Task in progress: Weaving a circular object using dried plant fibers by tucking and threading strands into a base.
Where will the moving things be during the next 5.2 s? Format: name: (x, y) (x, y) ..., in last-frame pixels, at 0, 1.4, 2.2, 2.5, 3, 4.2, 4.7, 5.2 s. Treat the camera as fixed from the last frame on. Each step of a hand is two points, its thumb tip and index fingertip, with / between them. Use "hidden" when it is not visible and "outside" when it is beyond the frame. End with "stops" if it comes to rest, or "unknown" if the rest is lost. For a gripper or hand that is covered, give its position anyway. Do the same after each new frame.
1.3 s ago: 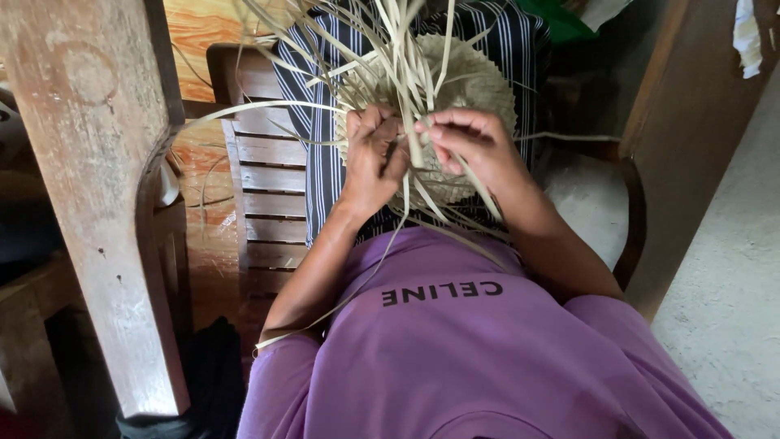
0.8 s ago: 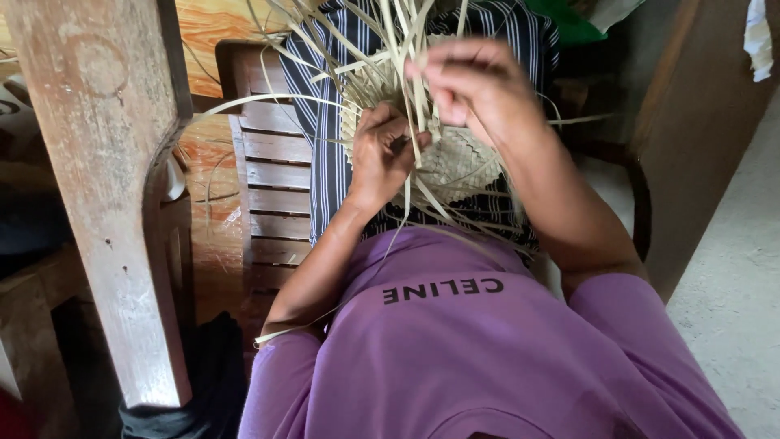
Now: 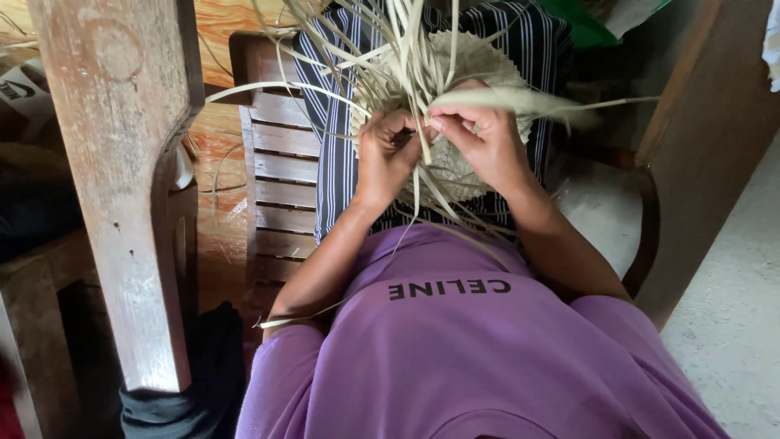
round woven straw piece with loose strands: (441, 115) (446, 123) (438, 134) (433, 140) (443, 131) (444, 113) (445, 113) (439, 116)
left hand: (434, 128)/(430, 124) (471, 134)/(453, 143) (422, 75)/(412, 113) (421, 95)/(397, 128) (422, 97)/(428, 96) (430, 140)/(401, 131) (407, 133)/(415, 133) unknown
right hand: (433, 119)/(430, 113) (482, 156)/(489, 150) (473, 170)/(463, 161) (412, 199)/(375, 160) (519, 99)/(407, 113) (435, 130)/(428, 115) (415, 150)/(422, 134) (416, 147)/(415, 122)

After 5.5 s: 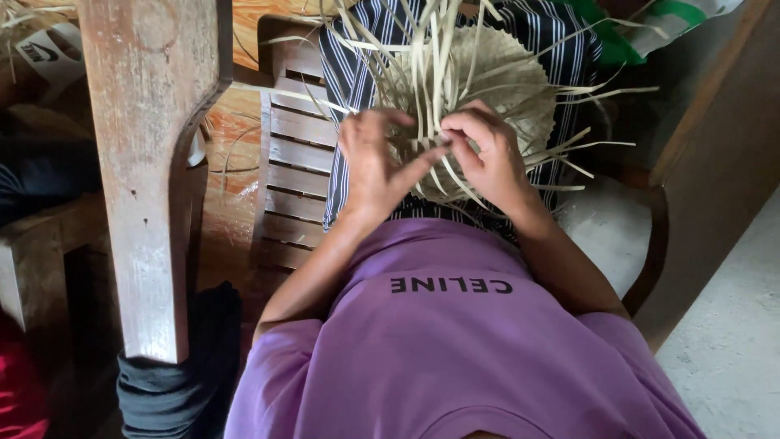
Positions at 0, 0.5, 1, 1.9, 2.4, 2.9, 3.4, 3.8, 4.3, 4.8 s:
round woven straw piece with loose strands: (467, 112) (461, 116) (463, 124) (474, 117) (478, 120) (487, 119) (480, 119) (478, 118) (474, 122) (467, 124)
left hand: (438, 147)/(405, 120) (462, 144)/(464, 141) (452, 161)/(454, 148) (425, 106)/(419, 106) (419, 146)/(416, 137) (385, 146)/(374, 132) (413, 136)/(410, 131) (408, 141)/(399, 136) (406, 135)/(397, 137) (338, 130)/(340, 121)
right hand: (447, 130)/(444, 126) (463, 117)/(446, 109) (453, 125)/(427, 107) (426, 143)/(441, 128) (435, 138)/(430, 140) (429, 137)/(433, 129) (423, 137)/(416, 133) (424, 141)/(418, 136) (428, 139)/(418, 144) (444, 136)/(447, 151)

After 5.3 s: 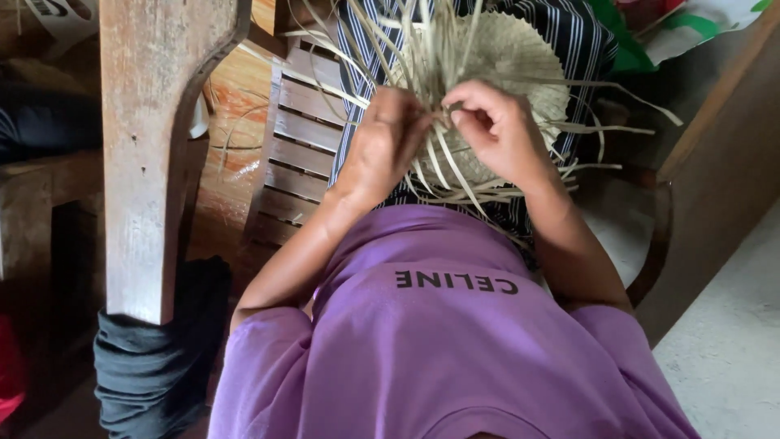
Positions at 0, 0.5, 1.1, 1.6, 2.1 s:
round woven straw piece with loose strands: (478, 102) (468, 102) (462, 108) (463, 102) (465, 93)
left hand: (429, 120)/(417, 113) (426, 138)/(402, 155) (445, 131)/(418, 155) (473, 138)/(455, 144) (461, 126)/(447, 109)
right hand: (456, 111)/(446, 111) (441, 117)/(429, 117) (442, 86)/(451, 98) (485, 113)/(494, 110) outside

